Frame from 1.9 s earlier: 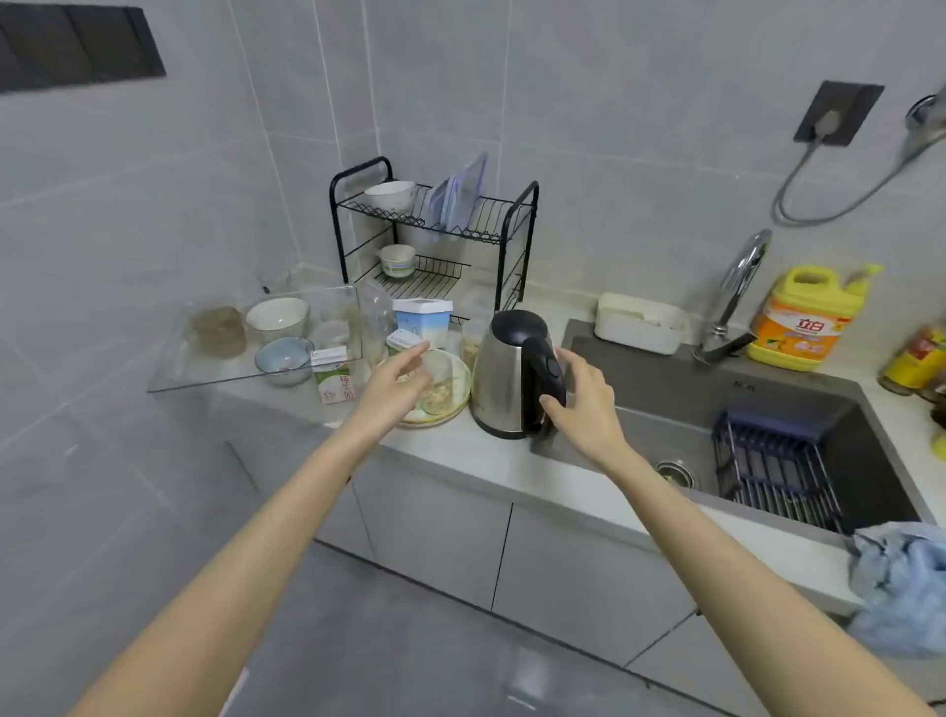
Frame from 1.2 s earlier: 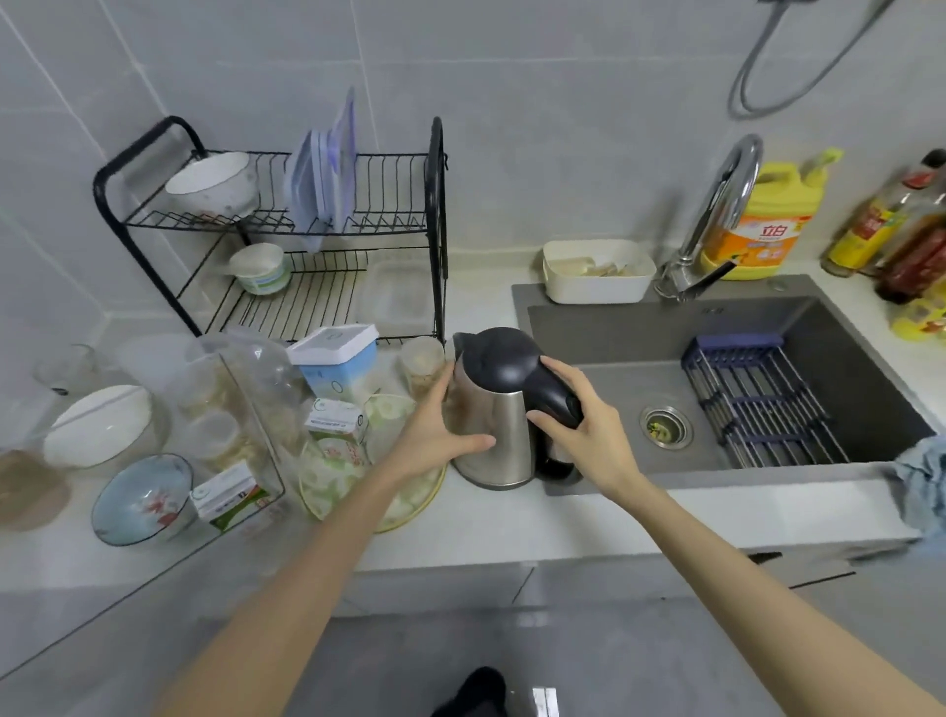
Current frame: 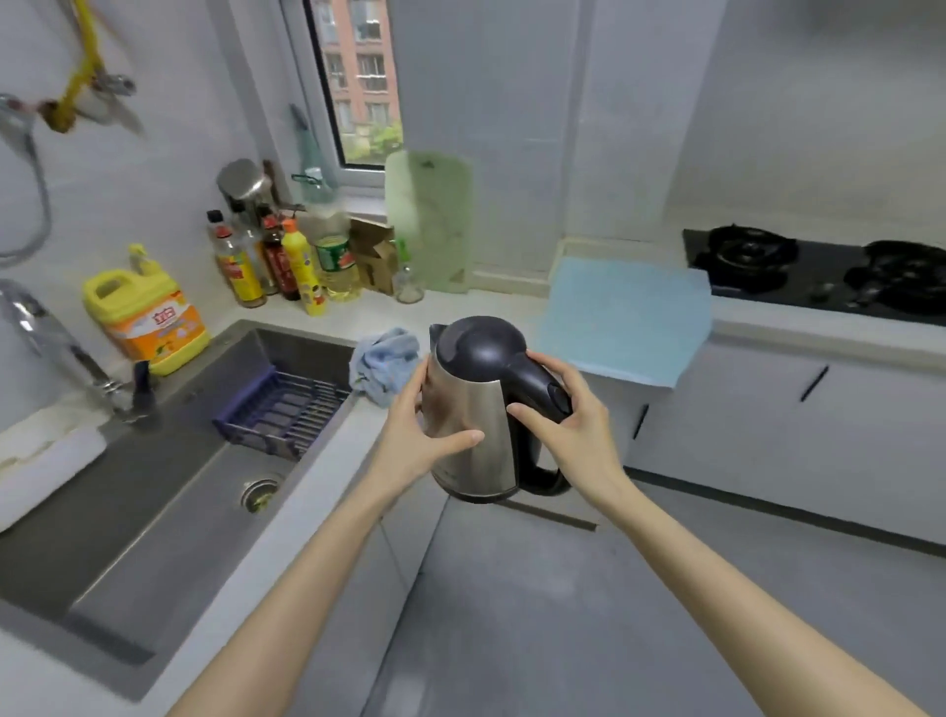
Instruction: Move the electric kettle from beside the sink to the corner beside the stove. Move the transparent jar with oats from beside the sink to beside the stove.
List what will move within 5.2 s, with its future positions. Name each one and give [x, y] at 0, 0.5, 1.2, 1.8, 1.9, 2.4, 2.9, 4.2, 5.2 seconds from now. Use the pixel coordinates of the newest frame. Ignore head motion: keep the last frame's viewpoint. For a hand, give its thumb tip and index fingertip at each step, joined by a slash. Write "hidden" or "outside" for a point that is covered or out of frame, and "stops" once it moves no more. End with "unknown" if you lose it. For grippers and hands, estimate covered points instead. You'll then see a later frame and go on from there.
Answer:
steel electric kettle with black handle: [485, 409] [848, 360] outside outside outside outside outside outside hidden
left hand: [486, 435]/[438, 351] [841, 384]/[789, 298] outside outside outside outside outside outside outside
right hand: [508, 407]/[522, 354] [887, 362]/[929, 317] outside outside outside outside outside outside outside

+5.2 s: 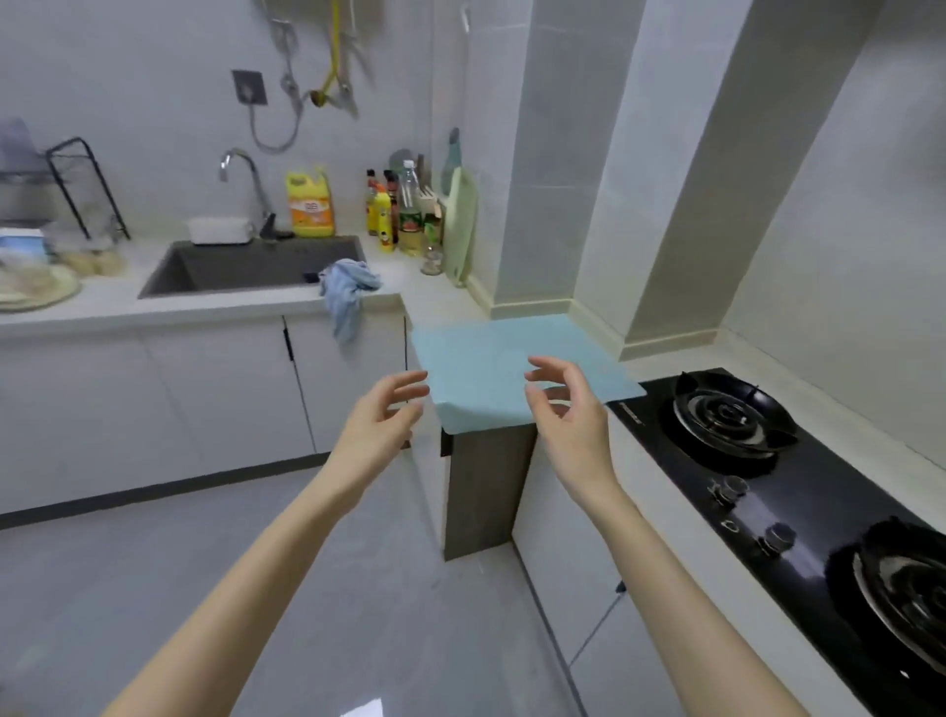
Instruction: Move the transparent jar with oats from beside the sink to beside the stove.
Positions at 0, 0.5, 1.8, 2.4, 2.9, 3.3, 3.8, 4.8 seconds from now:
transparent jar of oats: hidden hidden outside [29, 264] outside outside outside [61, 188]
transparent jar of oats: hidden hidden [82, 255] [82, 255] [82, 255] [82, 255] [82, 251] [91, 198]
left hand: [419, 395]/[427, 365] [141, 299]/[145, 277] outside outside outside/[6, 200] outside outside [62, 201]/[72, 188]
right hand: [529, 385]/[528, 360] [228, 277]/[222, 259] outside [18, 264]/[38, 251] outside/[5, 191] [40, 212]/[51, 209] [61, 244]/[80, 236] [74, 177]/[102, 169]

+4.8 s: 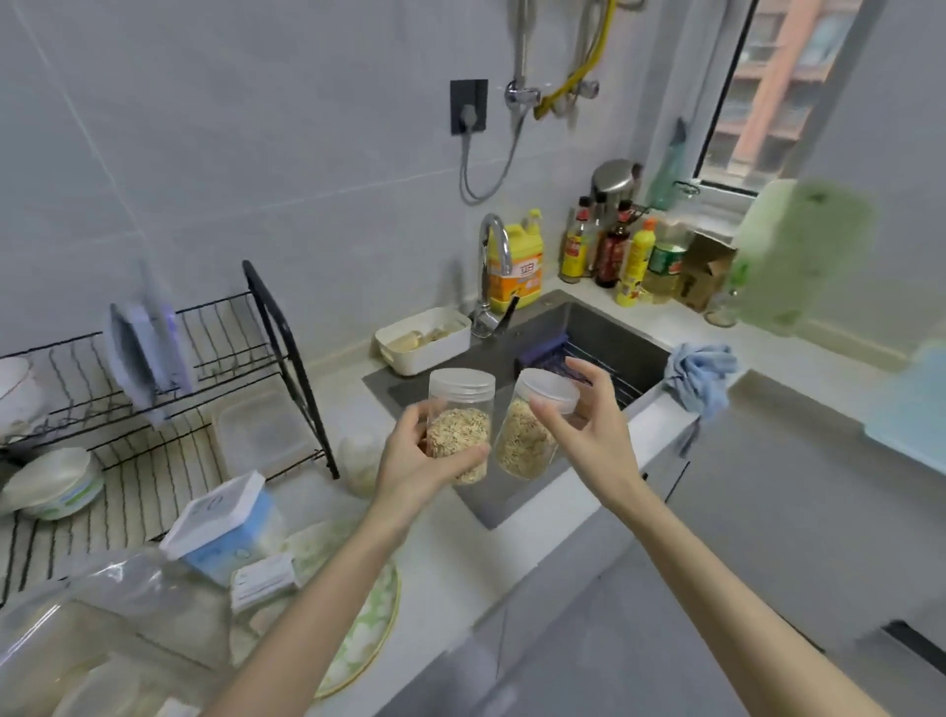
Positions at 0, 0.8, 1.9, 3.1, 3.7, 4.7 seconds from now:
transparent jar of oats: [460, 424] outside outside outside outside outside
transparent jar of oats: [532, 424] outside outside hidden outside outside
left hand: [485, 453]/[448, 408] outside outside outside outside outside
right hand: [532, 400]/[560, 360] outside outside unknown

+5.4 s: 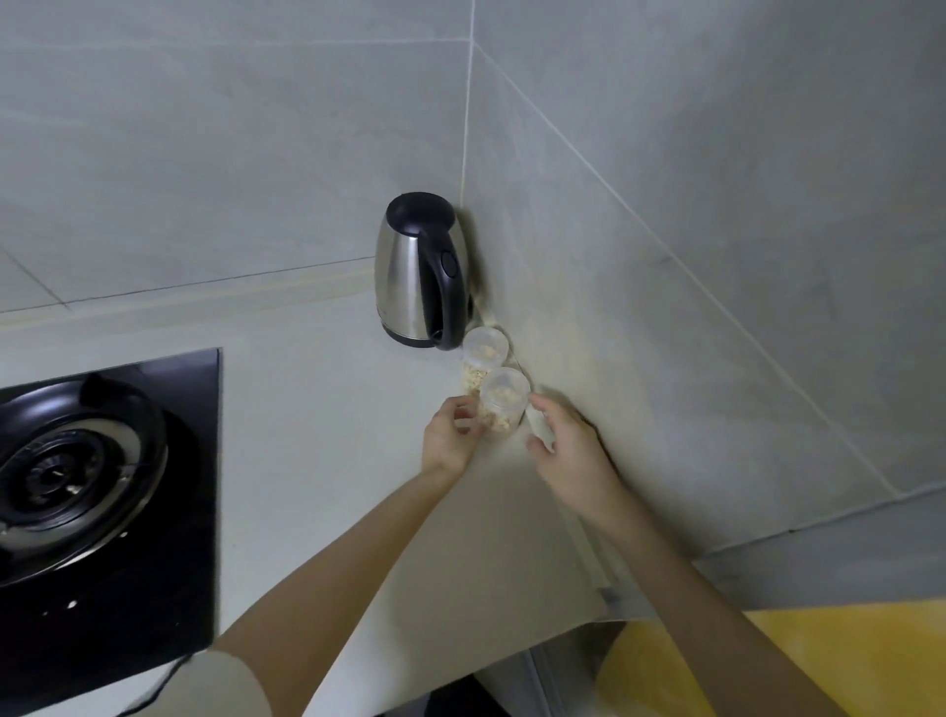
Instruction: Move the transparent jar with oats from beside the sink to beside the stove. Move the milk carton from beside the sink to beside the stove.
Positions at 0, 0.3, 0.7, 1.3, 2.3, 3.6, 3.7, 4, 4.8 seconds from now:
left hand: [489, 419]/[477, 406] [418, 423]/[422, 400] [150, 545]/[146, 502] unknown
right hand: [530, 437]/[528, 394] [481, 425]/[477, 384] [278, 495]/[247, 450] unknown

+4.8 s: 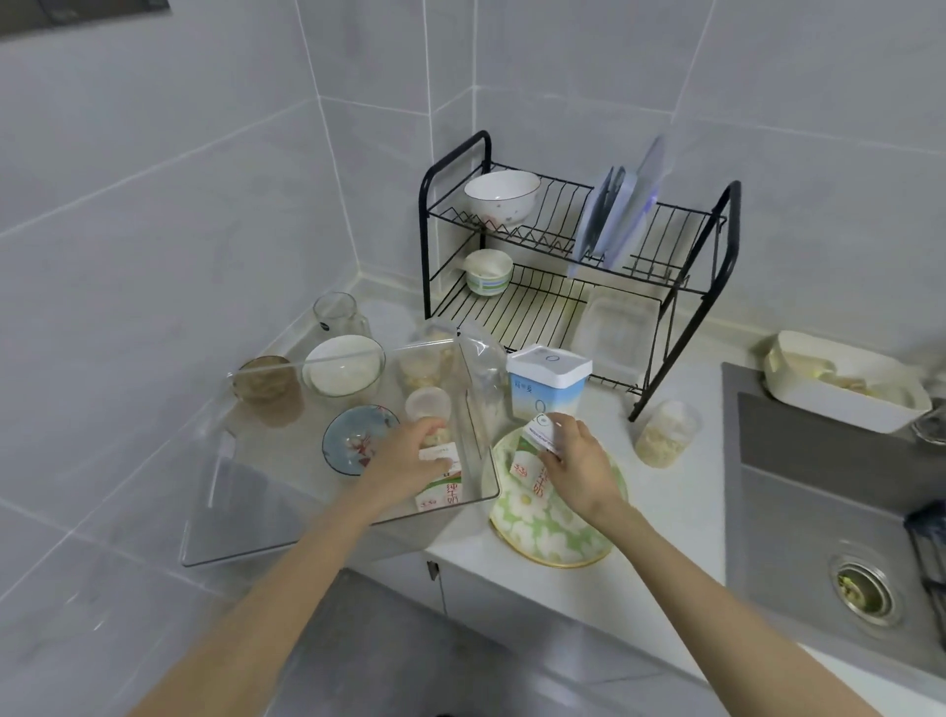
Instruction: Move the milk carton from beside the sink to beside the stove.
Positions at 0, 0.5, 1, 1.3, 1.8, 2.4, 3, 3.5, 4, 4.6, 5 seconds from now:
small white and green milk carton: [439, 478] [443, 478] [453, 428] [559, 437] outside hidden hidden hidden hidden hidden hidden
small white and green milk carton: [537, 452] [569, 454] [583, 476] [656, 513] outside hidden hidden hidden hidden hidden hidden
left hand: [449, 461]/[447, 420] [442, 480]/[451, 440] [446, 418]/[447, 374] [556, 406]/[558, 354] outside unknown
right hand: [545, 452]/[548, 416] [568, 429]/[588, 399] [600, 440]/[611, 417] [696, 475]/[704, 449] outside unknown

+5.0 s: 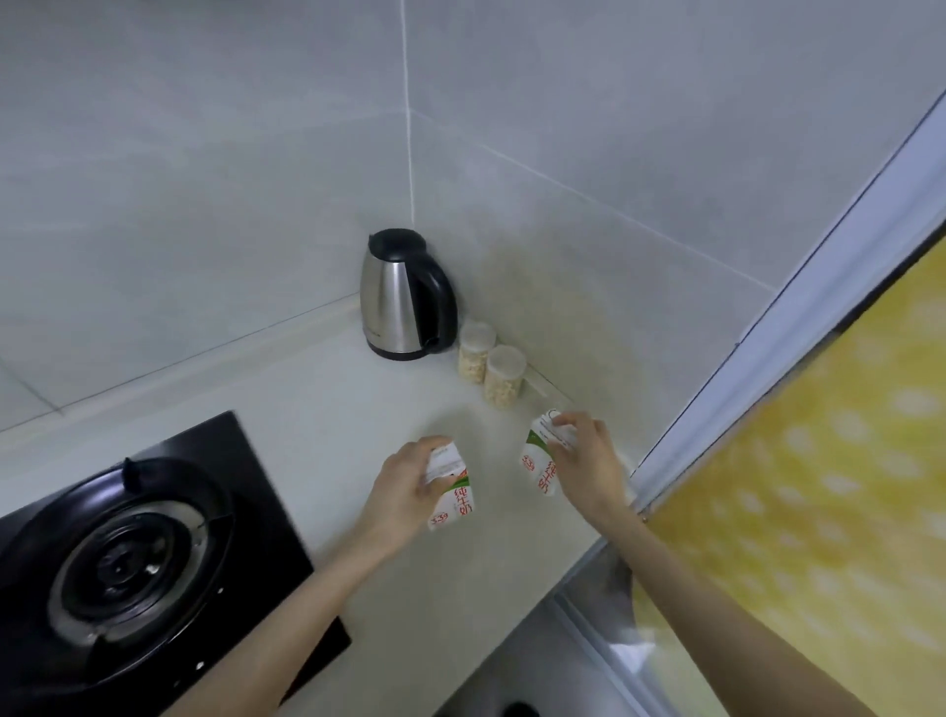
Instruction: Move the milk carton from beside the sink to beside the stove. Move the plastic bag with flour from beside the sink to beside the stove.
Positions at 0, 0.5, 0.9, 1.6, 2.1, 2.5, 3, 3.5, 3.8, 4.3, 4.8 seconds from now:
small white and green milk carton: [448, 485] [456, 453] [449, 402] [462, 385] [462, 385] [462, 385] hidden hidden hidden hidden hidden
small white and green milk carton: [545, 451] [537, 396] [539, 389] [553, 409] [553, 409] hidden hidden hidden hidden hidden hidden
left hand: [453, 475]/[450, 442] [462, 440]/[456, 414] [457, 387]/[444, 369] [453, 372]/[437, 353] [281, 508]/[267, 471] unknown
right hand: [556, 441]/[555, 421] [543, 405]/[536, 383] [541, 391]/[529, 374] [523, 363]/[509, 341] [388, 465]/[354, 435] outside unknown

